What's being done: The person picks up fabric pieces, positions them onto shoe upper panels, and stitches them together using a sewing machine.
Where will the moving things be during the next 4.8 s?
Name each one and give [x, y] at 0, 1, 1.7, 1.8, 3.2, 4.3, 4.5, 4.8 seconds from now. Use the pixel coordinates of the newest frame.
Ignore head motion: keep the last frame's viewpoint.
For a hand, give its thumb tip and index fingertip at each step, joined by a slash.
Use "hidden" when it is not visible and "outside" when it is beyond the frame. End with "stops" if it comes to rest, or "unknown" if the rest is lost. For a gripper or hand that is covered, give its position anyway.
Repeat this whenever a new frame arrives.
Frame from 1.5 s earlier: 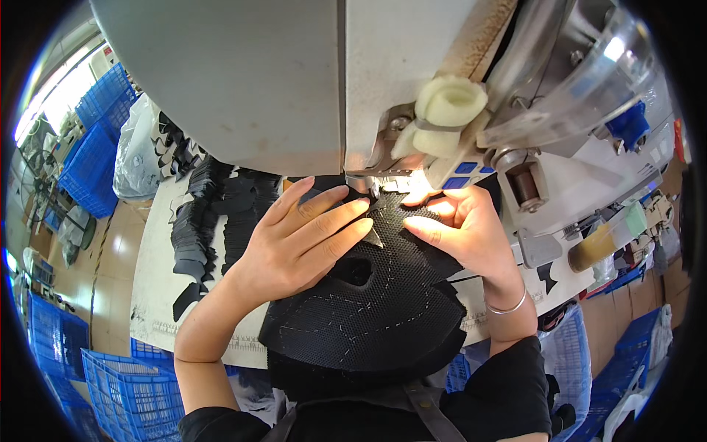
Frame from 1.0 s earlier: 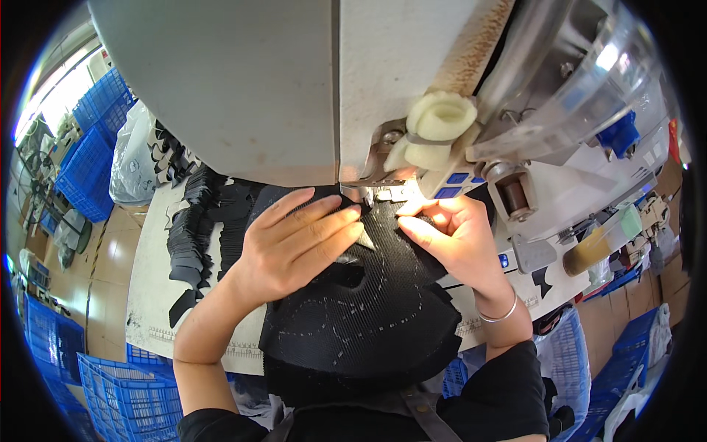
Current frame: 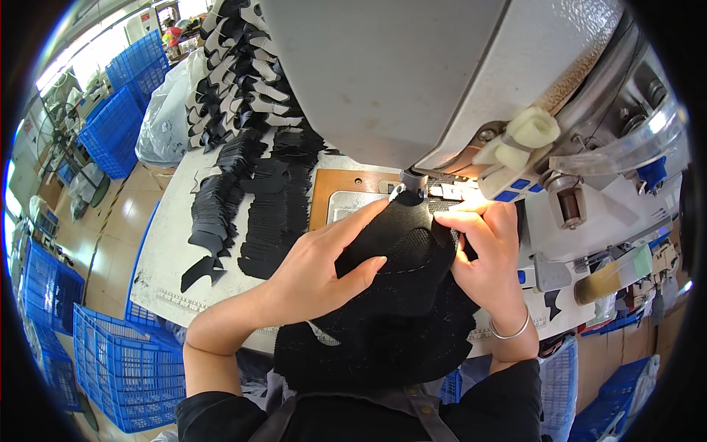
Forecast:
black mesh shoe upper panel: [398, 260] [402, 264] [419, 254] [420, 254] [441, 233] [412, 247] [412, 242] [399, 238]
small black pointed fabric piece: [400, 219] [408, 217] [422, 210] [423, 209] [401, 204] hidden hidden hidden
left hand: [379, 269]/[382, 195] [379, 267]/[375, 200] [399, 255]/[416, 218] [397, 253]/[415, 218] [385, 214]/[395, 199] [395, 216]/[414, 206] [391, 212]/[412, 205] [383, 207]/[390, 196]
right hand: [459, 233]/[443, 214] [456, 222]/[448, 209] [439, 223]/[442, 220] [438, 224]/[440, 220] [391, 237]/[406, 218] [424, 270]/[423, 258] [426, 269]/[424, 253] [433, 252]/[433, 230]

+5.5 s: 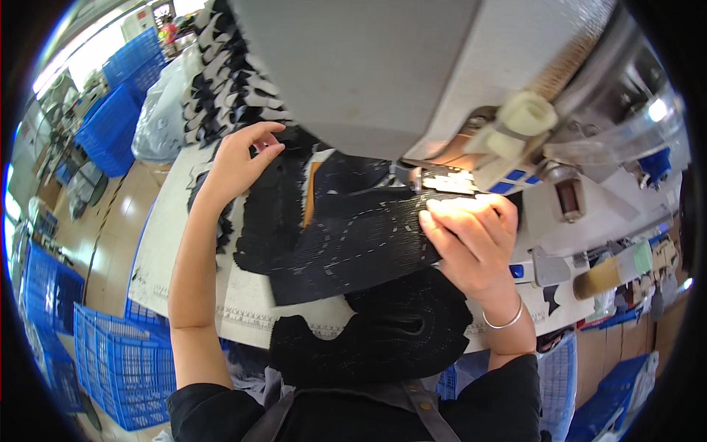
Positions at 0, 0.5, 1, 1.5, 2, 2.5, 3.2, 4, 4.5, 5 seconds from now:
black mesh shoe upper panel: [353, 232] [369, 226] [416, 218] [426, 217] [414, 222] [371, 234] [366, 245] [390, 199] [387, 184] [407, 202]
long black fabric strip: hidden hidden [393, 239] [396, 231] [386, 256] [378, 261] [403, 255] [403, 226] [421, 203] [402, 192]
left hand: [277, 151]/[277, 134] [262, 183]/[263, 170] [374, 256]/[380, 245] [382, 255]/[400, 240] [399, 228]/[383, 185] [404, 210]/[395, 218] [409, 211]/[407, 206] [383, 225]/[380, 188] [381, 218]/[401, 210] [372, 192]/[389, 198]
right hand: [429, 226]/[431, 221] [441, 263]/[435, 250] [391, 293]/[389, 271] [394, 279]/[390, 274] [417, 262]/[407, 288] [412, 259]/[392, 292] [436, 234]/[431, 262] [428, 217]/[420, 242] [455, 233]/[453, 211] [445, 237]/[441, 221]

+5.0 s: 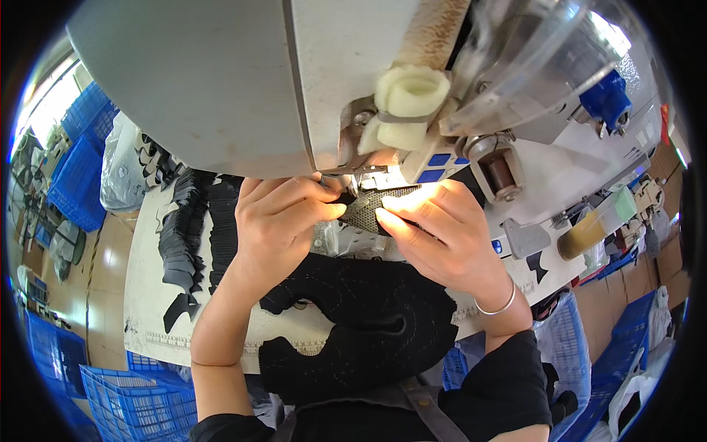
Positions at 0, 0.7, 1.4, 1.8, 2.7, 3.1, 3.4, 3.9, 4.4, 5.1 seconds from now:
black mesh shoe upper panel: [353, 208] [283, 218] hidden hidden hidden hidden hidden hidden hidden hidden
black mesh shoe upper panel: [370, 320] [370, 320] [370, 320] [370, 320] [354, 321] [318, 324] [349, 299] [358, 283] [356, 276] [356, 277]
small black pointed fabric piece: [177, 309] [177, 309] [177, 309] [177, 309] [181, 301] [351, 278] [353, 259] [348, 232] [340, 223] [347, 226]
left hand: [317, 204]/[334, 208] [331, 246]/[349, 227] [286, 173]/[293, 160] [288, 193]/[289, 183] [170, 305]/[169, 296] [337, 254]/[327, 231] [335, 244]/[339, 217] [339, 209]/[335, 191] [332, 190]/[336, 161] [318, 238]/[331, 222]
right hand: [402, 234]/[392, 220] [399, 223]/[397, 208] [406, 125]/[409, 115] [446, 205]/[444, 185] [403, 304]/[397, 259] [384, 265]/[389, 244] [386, 244]/[382, 221] [387, 207]/[390, 212] [387, 194]/[391, 203] [389, 211]/[388, 211]

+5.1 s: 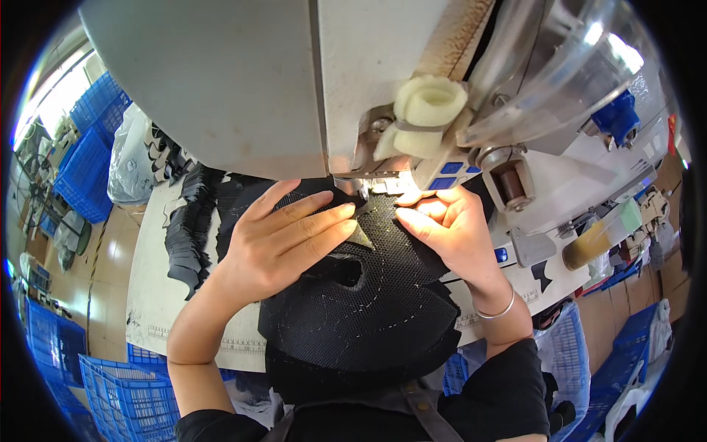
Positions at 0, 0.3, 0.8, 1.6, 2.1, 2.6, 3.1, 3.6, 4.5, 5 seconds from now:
black mesh shoe upper panel: [365, 282] [347, 266] [348, 261] [356, 265] [351, 261] [373, 254] [367, 226] [400, 228] [364, 247] [354, 245]
small black pointed fabric piece: [356, 230] [354, 204] [356, 221] [354, 217] [363, 212] [373, 205] [368, 203] [358, 203] hidden hidden
left hand: [326, 241]/[340, 225] [320, 218]/[336, 204] [310, 234]/[324, 200] [338, 279]/[323, 205] [335, 262]/[321, 194] [357, 259]/[362, 220] [331, 243]/[352, 214] [331, 224]/[342, 205] [339, 228]/[363, 210] [327, 211]/[343, 202]
right hand: [397, 216]/[396, 215] [397, 212]/[400, 211] [383, 237]/[378, 216] [421, 223]/[405, 206] [412, 213]/[402, 197] [399, 226]/[390, 212] [374, 245]/[376, 228] [353, 250]/[361, 222] [383, 262]/[383, 262] [388, 252]/[378, 230]

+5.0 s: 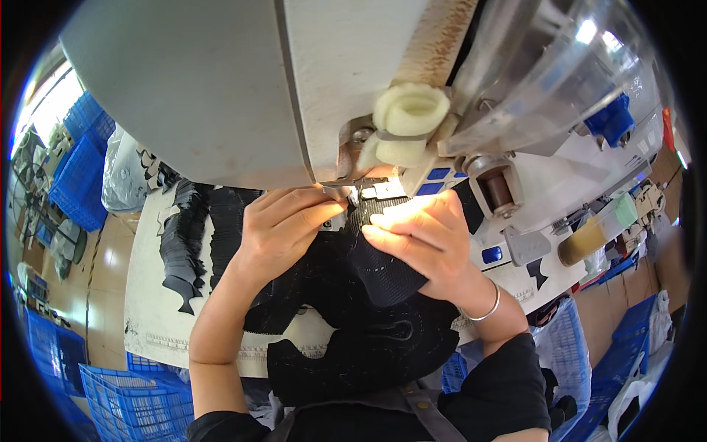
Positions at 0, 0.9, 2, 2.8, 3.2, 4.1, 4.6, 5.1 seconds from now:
black mesh shoe upper panel: [348, 249] [326, 243] [320, 244] [377, 228] [377, 222] [324, 251] stops
long black fabric strip: hidden hidden [222, 226] [348, 240] [348, 238] [339, 275] [364, 262] [367, 247]
left hand: [321, 215]/[337, 206] [233, 290]/[228, 257] [212, 218]/[200, 211] [341, 261]/[354, 247] [344, 264]/[352, 245] [356, 215]/[352, 227] [356, 215]/[357, 219] [357, 209]/[353, 206]
right hand: [383, 254]/[373, 233] [385, 241]/[377, 234] [405, 265]/[392, 251] [358, 291]/[357, 283] [361, 279]/[361, 292] [373, 270]/[362, 294] [388, 247]/[390, 270] [391, 221]/[395, 250]

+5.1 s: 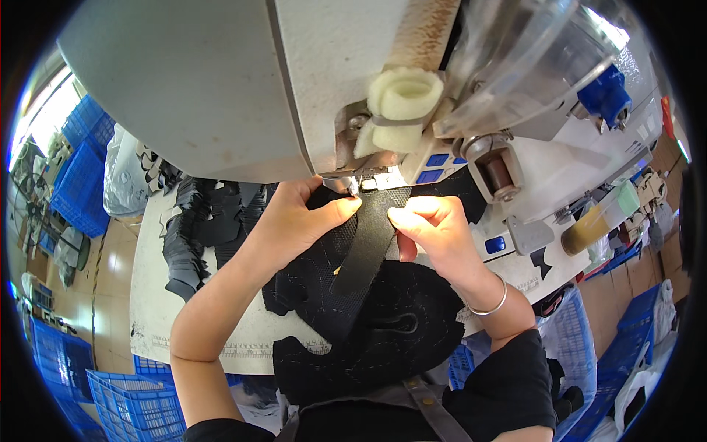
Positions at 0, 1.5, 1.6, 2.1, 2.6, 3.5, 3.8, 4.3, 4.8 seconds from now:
black mesh shoe upper panel: [329, 249] [363, 212] [360, 212] [282, 221] [305, 181] hidden hidden hidden hidden
long black fabric strip: [368, 241] [350, 201] [349, 201] [350, 204] hidden hidden hidden hidden hidden
black mesh shoe upper panel: [384, 329] [384, 329] [384, 329] [384, 329] [384, 329] [384, 329] [355, 316] [351, 300] [342, 325]
small black pointed fabric piece: [185, 298] [185, 298] [185, 298] [185, 298] [185, 298] [189, 306] [186, 312] [188, 329] [307, 298]
left hand: [357, 203]/[352, 200] [324, 208]/[334, 209] [323, 204]/[331, 207] [327, 240]/[350, 225] [318, 207]/[336, 196] [205, 286]/[199, 269] [192, 319]/[184, 300] [184, 329]/[176, 318] [342, 271]/[332, 250]
right hand: [392, 213]/[397, 243] [408, 231]/[400, 217] [404, 233]/[396, 218] [410, 223]/[408, 209] [409, 168]/[413, 147] [426, 275]/[421, 235] [411, 316]/[406, 265] [422, 279]/[422, 258] [374, 268]/[367, 250]

